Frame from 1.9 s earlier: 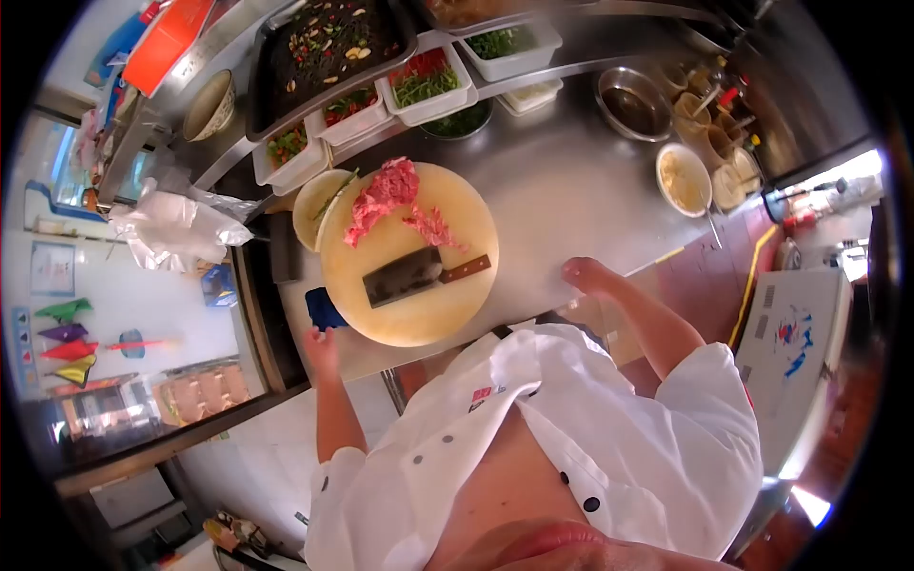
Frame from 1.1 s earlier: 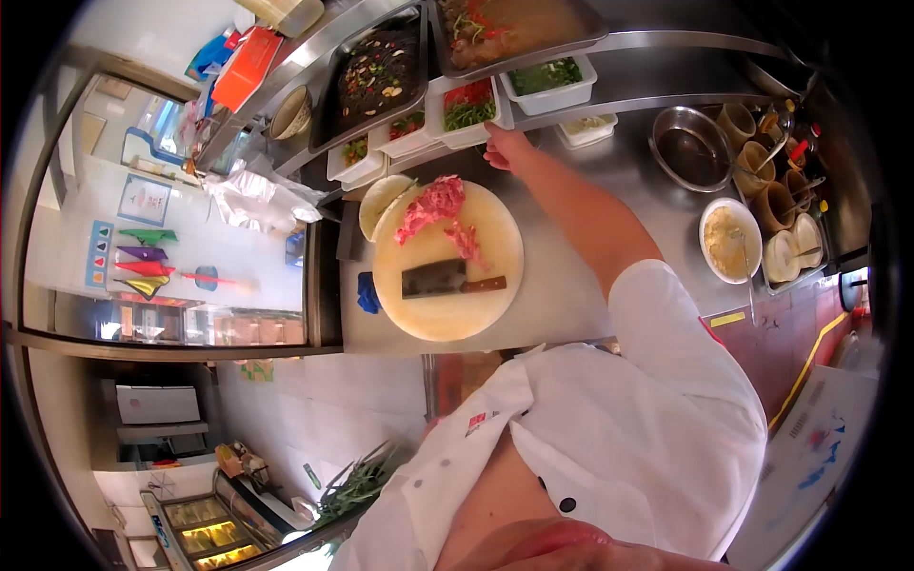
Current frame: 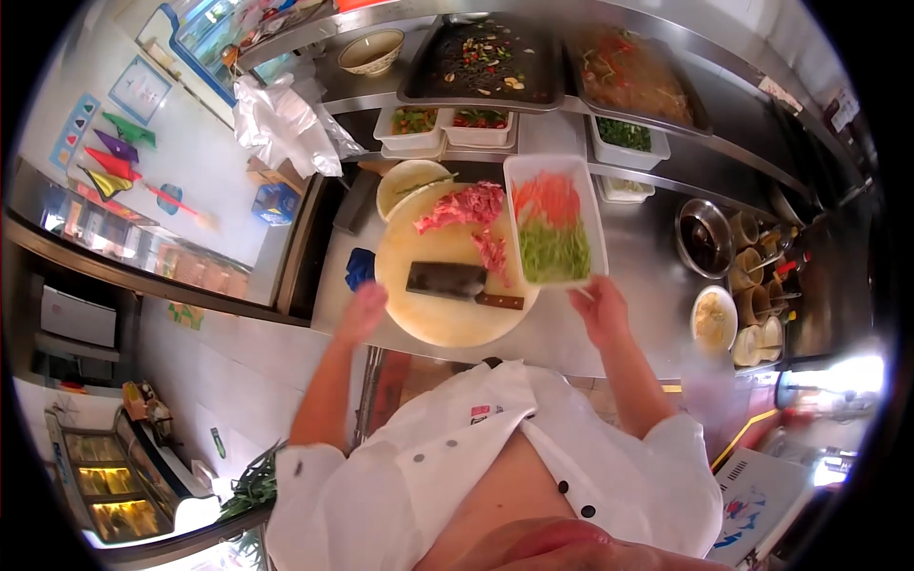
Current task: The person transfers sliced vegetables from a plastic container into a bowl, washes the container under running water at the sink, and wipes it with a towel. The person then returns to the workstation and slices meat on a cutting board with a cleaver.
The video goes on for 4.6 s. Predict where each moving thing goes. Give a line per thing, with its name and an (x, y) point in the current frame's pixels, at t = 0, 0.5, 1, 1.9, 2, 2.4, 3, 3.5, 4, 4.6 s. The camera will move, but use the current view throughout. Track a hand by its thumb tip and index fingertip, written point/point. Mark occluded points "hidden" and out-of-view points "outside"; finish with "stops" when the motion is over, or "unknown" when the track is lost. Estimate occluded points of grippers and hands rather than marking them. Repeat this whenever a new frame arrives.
white rectangular plastic container: (554, 221) (572, 268) (569, 264) (566, 279) (548, 278) (455, 272) (387, 284) (396, 275) (405, 268) (386, 268)
small beige ceramic bowl: (371, 53) (375, 52) (327, 191) (441, 304) stops
left hand: (382, 300)/(383, 292) (360, 61)/(367, 65) (306, 218)/(317, 219) (428, 321)/(430, 321) (422, 316)/(421, 317) (437, 304)/(438, 285) (401, 321)/(375, 305) (423, 317)/(385, 297) (434, 320)/(395, 294) (417, 320)/(377, 298)
right hand: (596, 277)/(587, 277) (601, 348)/(595, 341) (610, 333)/(598, 326) (591, 343)/(587, 343) (583, 339)/(579, 339) (517, 315)/(506, 319) (551, 343)/(543, 349) (568, 367)/(563, 371) (569, 367)/(563, 372) (513, 339)/(514, 327)

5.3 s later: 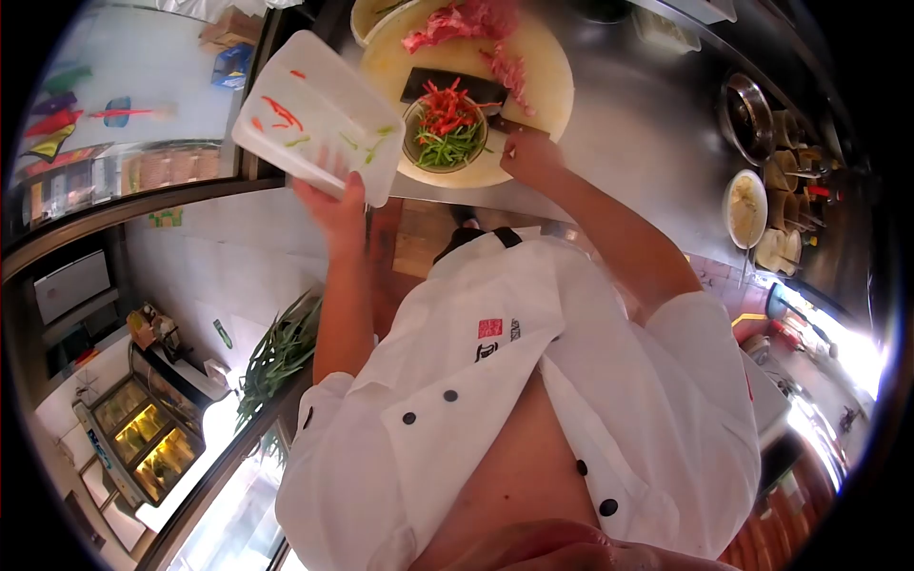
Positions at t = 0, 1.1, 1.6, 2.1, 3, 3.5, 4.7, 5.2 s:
white rectangular plastic container: (320, 121) (477, 103) (501, 114) (475, 111) (500, 97) (469, 108) (432, 135) (373, 128)
left hand: (355, 173)/(306, 157) (438, 154)/(452, 120) (449, 158)/(477, 142) (424, 155)/(451, 138) (459, 142)/(463, 112) (391, 159)/(384, 114) (365, 166)/(341, 140) (369, 192)/(318, 164)
right hand: (508, 159)/(511, 153) (648, 109)/(604, 90) (592, 88)/(549, 80) (639, 68)/(591, 52) (593, 106)/(574, 95) (695, 122)/(654, 100) (529, 83)/(512, 66) (530, 106)/(516, 110)

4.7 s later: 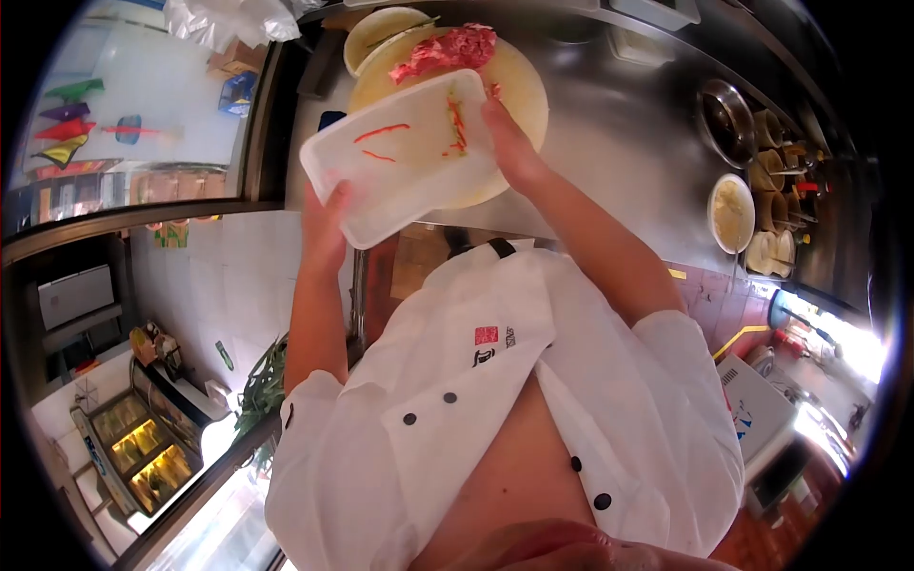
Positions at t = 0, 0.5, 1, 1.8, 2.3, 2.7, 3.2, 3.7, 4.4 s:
white rectangular plastic container: (404, 154) (352, 149) (353, 141) (494, 155) (481, 157) (482, 161) (497, 169) (479, 173) (490, 178)
left hand: (345, 182)/(328, 160) (350, 205)/(306, 180) (311, 191)/(302, 172) (471, 172)/(474, 158) (467, 177)/(472, 171) (430, 154)/(425, 144) (477, 148)/(478, 133) (518, 130)/(522, 128) (447, 119)/(435, 123)
right hand: (488, 102)/(478, 90) (499, 126)/(490, 131) (520, 166)/(512, 164) (535, 170)/(531, 160) (523, 172)/(521, 162) (522, 172)/(517, 165) (537, 177)/(537, 171) (514, 199)/(524, 183) (522, 196)/(530, 189)

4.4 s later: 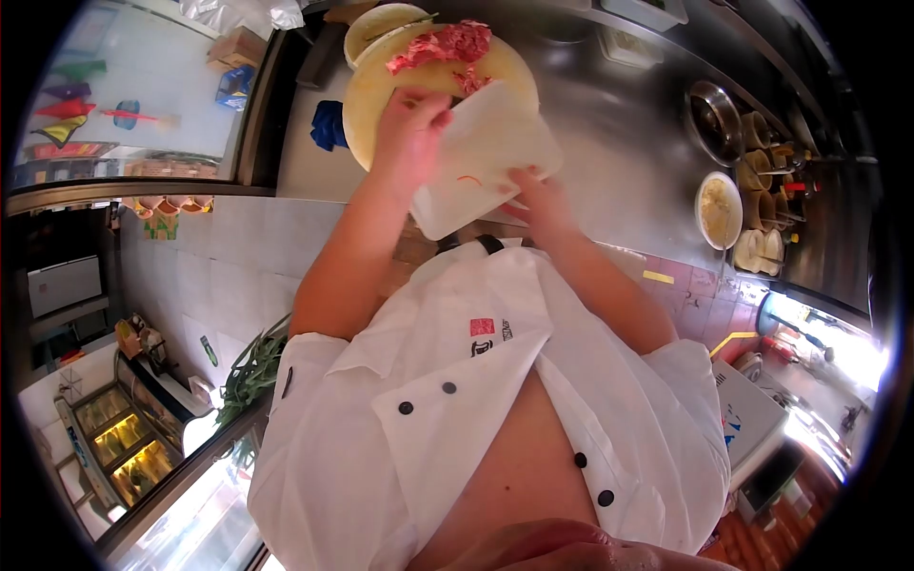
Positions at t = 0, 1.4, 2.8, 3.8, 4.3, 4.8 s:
white rectangular plastic container: (480, 158) (602, 187) (585, 159) (531, 145) (534, 151) (590, 164)
left hand: (441, 94)/(430, 98) (431, 106)/(433, 93) (452, 162)/(445, 149) (509, 166)/(512, 157) (477, 155)/(477, 152) (374, 175)/(367, 171)
right hand: (511, 174)/(518, 171) (637, 218)/(628, 216) (623, 184)/(616, 183) (575, 166)/(572, 161) (571, 174)/(572, 168) (626, 191)/(623, 189)

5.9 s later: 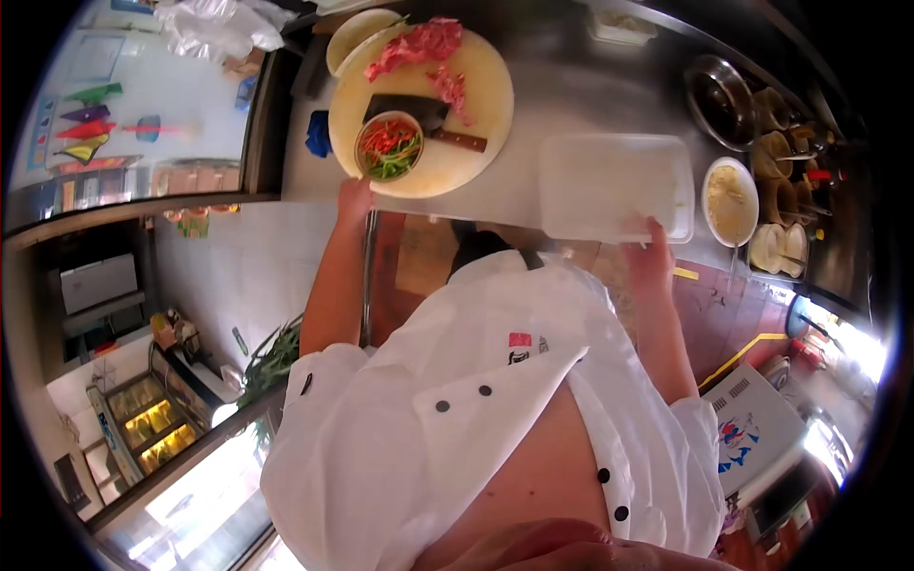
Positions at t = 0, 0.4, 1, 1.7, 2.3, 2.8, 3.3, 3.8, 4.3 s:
white rectangular plastic container: (615, 188) (614, 177) (616, 315) (574, 357) (574, 415) (602, 478) (591, 544) (585, 548) (585, 548)
small beige ceramic bowl: (388, 147) (388, 143) (670, 42) outside outside hidden hidden hidden hidden
left hand: (370, 179)/(373, 185) (370, 169)/(380, 166) (641, 36)/(644, 54) (674, 220)/(670, 222) (554, 458)/(555, 451) (593, 520)/(596, 511) outside/(601, 565) (587, 566)/(589, 561) (588, 565)/(586, 562)
right hand: (652, 221)/(646, 215) (653, 203)/(647, 201) (611, 344)/(616, 333) (545, 439)/(550, 421) (496, 521)/(500, 502) (488, 540)/(488, 536) outside/(522, 570) outside (571, 558)/(573, 556)

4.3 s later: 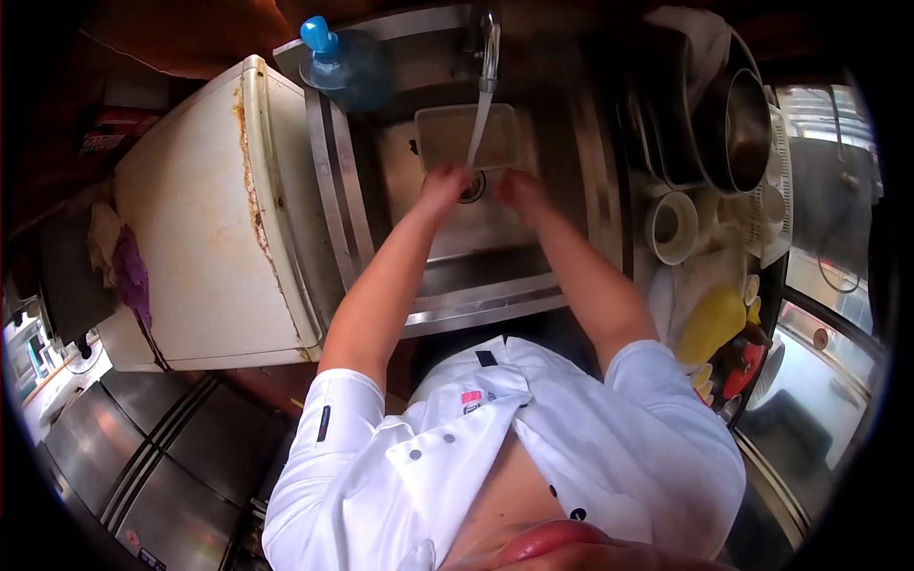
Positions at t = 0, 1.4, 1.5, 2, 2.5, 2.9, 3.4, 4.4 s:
white rectangular plastic container: (467, 137) (467, 137) (467, 137) (464, 151) (472, 173) (472, 167) (482, 172) (472, 169)
left hand: (462, 164)/(465, 162) (454, 167)/(454, 170) (465, 179)/(461, 174) (437, 177)/(428, 174) (444, 204)/(441, 210) (449, 199)/(436, 203) (467, 188)/(453, 153) (473, 226)/(465, 211)
right hand: (508, 172)/(501, 176) (447, 160)/(436, 167) (456, 163)/(445, 172) (508, 201)/(510, 205) (529, 193)/(521, 195) (534, 200)/(527, 199) (553, 206)/(548, 209) (440, 144)/(444, 165)

